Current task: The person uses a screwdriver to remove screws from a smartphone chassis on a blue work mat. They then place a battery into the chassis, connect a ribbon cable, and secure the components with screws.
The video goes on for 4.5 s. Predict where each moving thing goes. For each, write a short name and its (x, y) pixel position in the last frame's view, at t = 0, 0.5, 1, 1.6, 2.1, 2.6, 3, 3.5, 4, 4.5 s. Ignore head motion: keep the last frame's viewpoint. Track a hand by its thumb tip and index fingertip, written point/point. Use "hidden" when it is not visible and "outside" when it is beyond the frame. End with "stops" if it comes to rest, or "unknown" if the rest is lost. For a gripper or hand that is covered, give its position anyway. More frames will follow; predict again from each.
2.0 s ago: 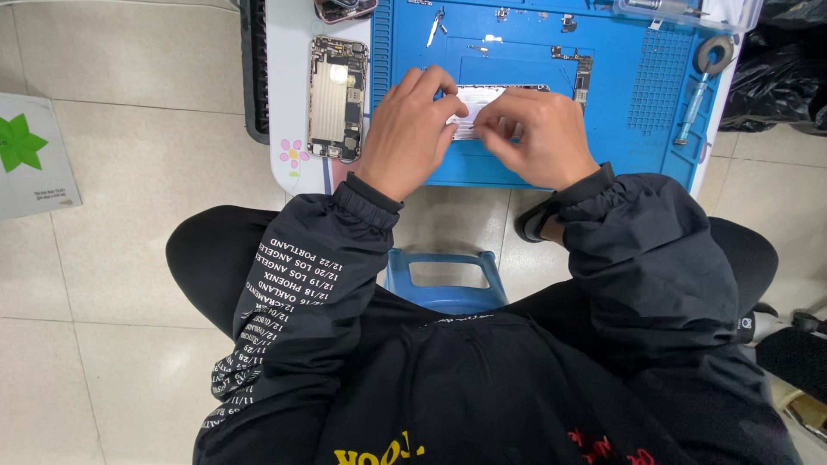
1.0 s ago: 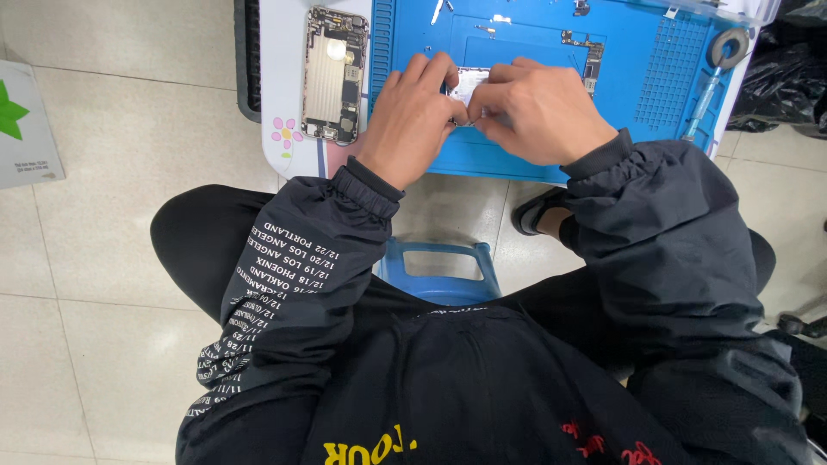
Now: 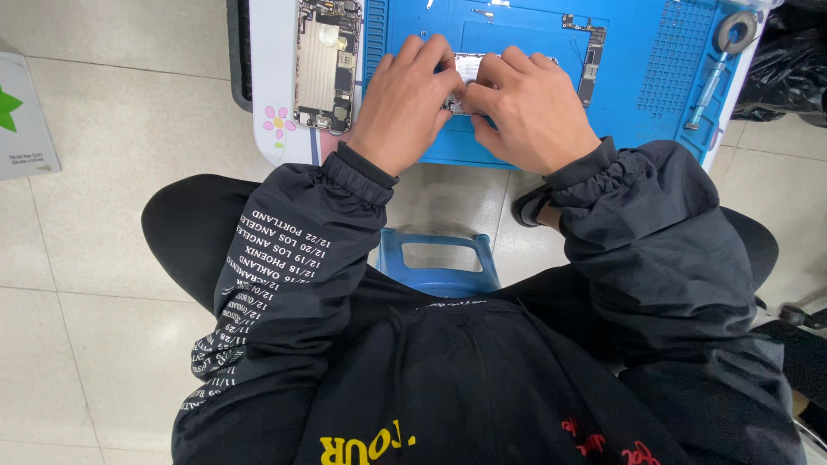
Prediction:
left hand: (445, 109)/(445, 98) (443, 108)/(447, 98) (442, 108)/(450, 93) (444, 110)/(454, 96) (431, 53)/(428, 44) (422, 30)/(415, 24) (430, 26)/(428, 34) (499, 52)/(509, 72) (499, 58)/(511, 71) (496, 61)/(515, 59)
right hand: (476, 103)/(475, 105) (478, 99)/(468, 96) (480, 100)/(472, 100) (489, 104)/(479, 103) (498, 101)/(488, 107) (503, 111)/(492, 109) (494, 111)/(496, 107) (521, 50)/(522, 48) (516, 54)/(511, 53) (517, 51)/(511, 58)

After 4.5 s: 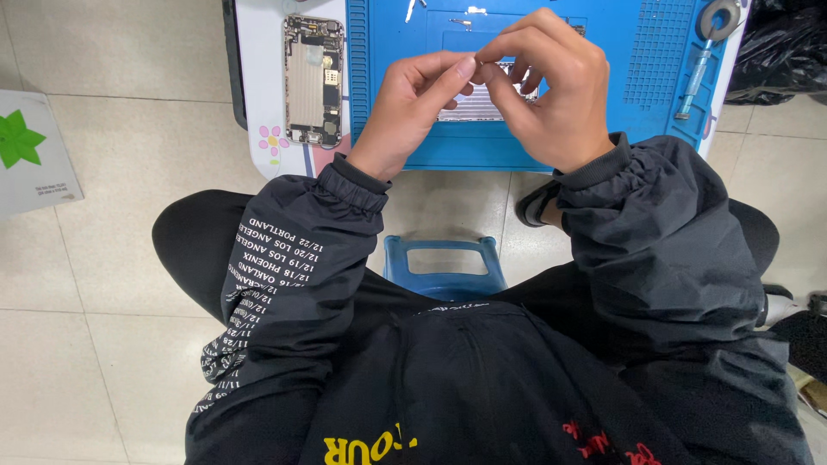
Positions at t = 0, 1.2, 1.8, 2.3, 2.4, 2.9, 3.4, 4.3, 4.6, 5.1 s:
tiny metal phone part: (476, 63) (473, 62) (453, 87) hidden hidden hidden hidden hidden hidden hidden
left hand: (467, 68)/(488, 65) (464, 68)/(480, 63) (444, 86)/(455, 72) (429, 116)/(423, 60) (428, 115)/(423, 60) (422, 113)/(429, 67) (426, 113)/(430, 66) (425, 115)/(430, 66) (426, 114)/(431, 65) (428, 119)/(427, 58)
right hand: (485, 58)/(480, 65) (476, 62)/(477, 61) (462, 85)/(459, 86) (446, 101)/(445, 108) (445, 102)/(444, 109) (447, 103)/(446, 110) (449, 118)/(445, 108) stops

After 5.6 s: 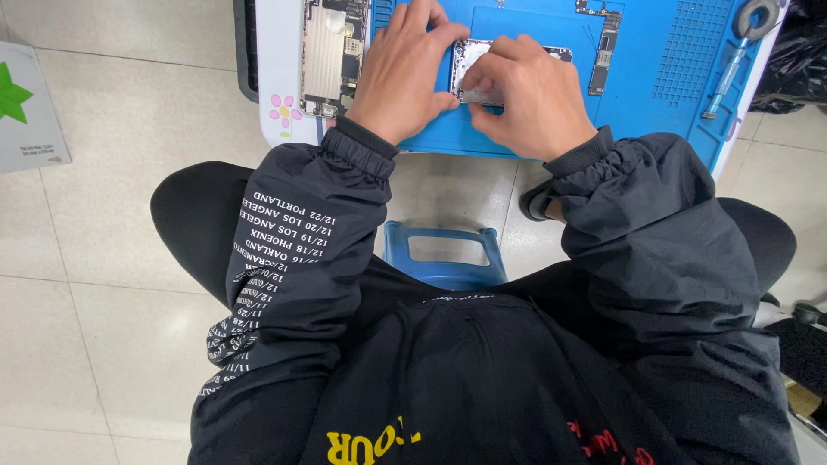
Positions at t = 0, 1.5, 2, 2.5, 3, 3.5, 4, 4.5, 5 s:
left hand: (450, 98)/(459, 38) (451, 97)/(462, 38) (452, 94)/(464, 33) (456, 96)/(464, 30) (455, 98)/(465, 31) (457, 99)/(466, 33) (457, 98)/(465, 33) (454, 94)/(466, 35) outside
right hand: (477, 99)/(470, 86) (483, 96)/(475, 97) (477, 93)/(468, 93) (474, 92)/(471, 87) (474, 92)/(467, 91) (478, 92)/(467, 95) (475, 92)/(466, 90) (483, 98)/(481, 81) (520, 81)/(524, 75)

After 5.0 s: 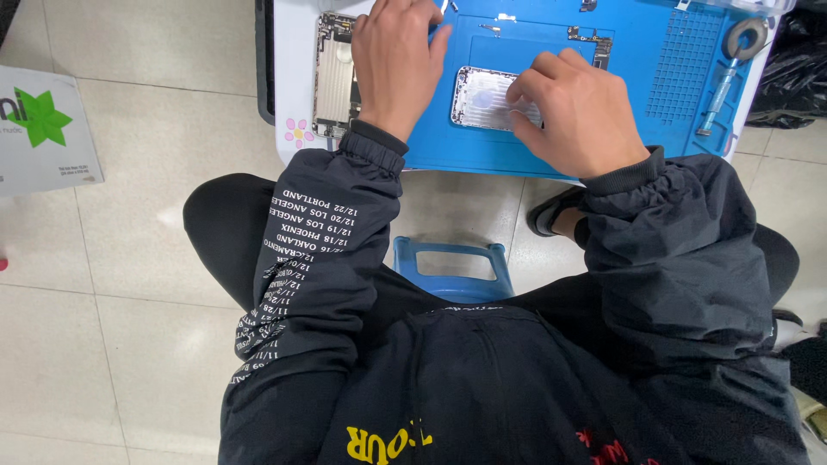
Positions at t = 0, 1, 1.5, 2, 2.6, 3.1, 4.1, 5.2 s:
small black ribbon cable: (445, 6) outside (526, 23) (540, 32) (537, 49) (519, 39) (521, 41) (478, 105)
left hand: (444, 25)/(431, 30) outside/(431, 3) (504, 25)/(496, 25) (517, 38)/(511, 35) (522, 66)/(528, 72) (517, 61)/(519, 56) (504, 61)/(520, 60) (436, 81)/(440, 68)
right hand: (514, 102)/(517, 97) (527, 95)/(528, 89) (539, 50)/(527, 33) (554, 46)/(547, 35) (543, 46)/(539, 55) (534, 50)/(533, 44) (517, 58)/(523, 55) (494, 98)/(500, 107)

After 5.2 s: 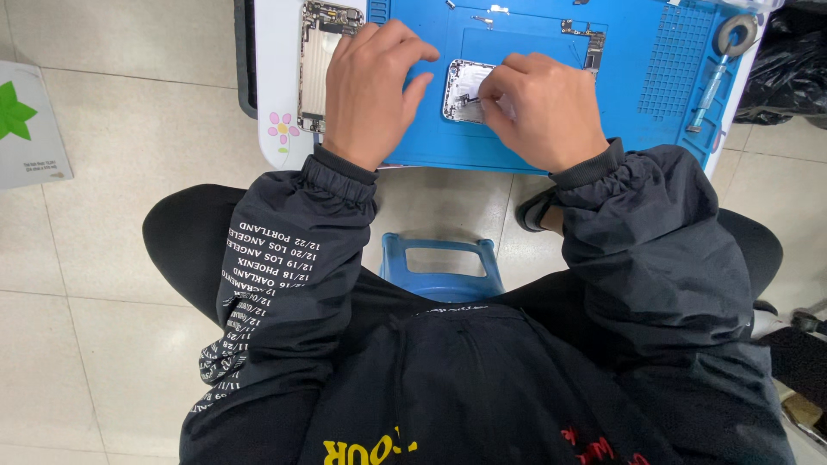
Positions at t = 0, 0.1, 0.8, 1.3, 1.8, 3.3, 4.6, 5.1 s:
left hand: (427, 73)/(432, 60) (427, 80)/(434, 64) (443, 96)/(443, 82) (446, 109)/(448, 102) (450, 121)/(454, 108) (450, 98)/(441, 114) (444, 86)/(444, 104) (450, 93)/(440, 114)
right hand: (487, 92)/(492, 102) (484, 94)/(490, 105) (481, 96)/(481, 100) (481, 102)/(482, 109) (481, 101)/(480, 108) (476, 105)/(478, 101) (474, 103)/(480, 102) (476, 97)/(481, 94)

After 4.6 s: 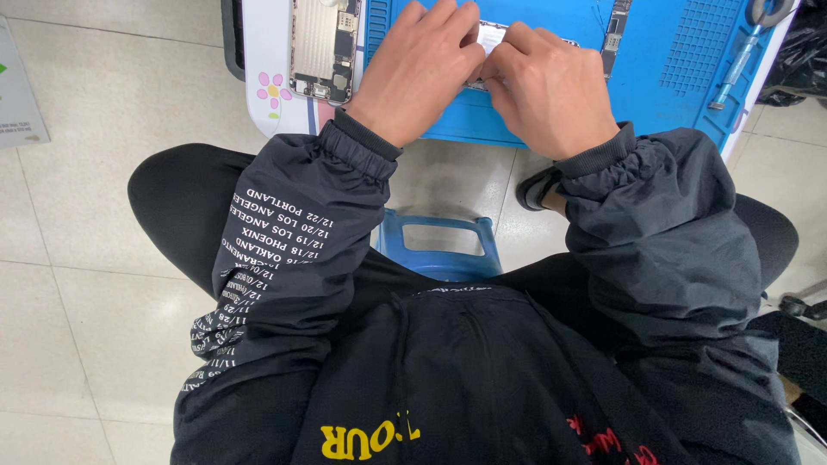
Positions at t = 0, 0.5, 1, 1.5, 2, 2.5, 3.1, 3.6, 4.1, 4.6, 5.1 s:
left hand: (455, 49)/(455, 69) (461, 57)/(450, 81) (455, 58)/(453, 79) (456, 60)/(455, 78) (448, 62)/(453, 79) (447, 62)/(457, 68) (450, 60)/(455, 74) (451, 63)/(454, 78) stops

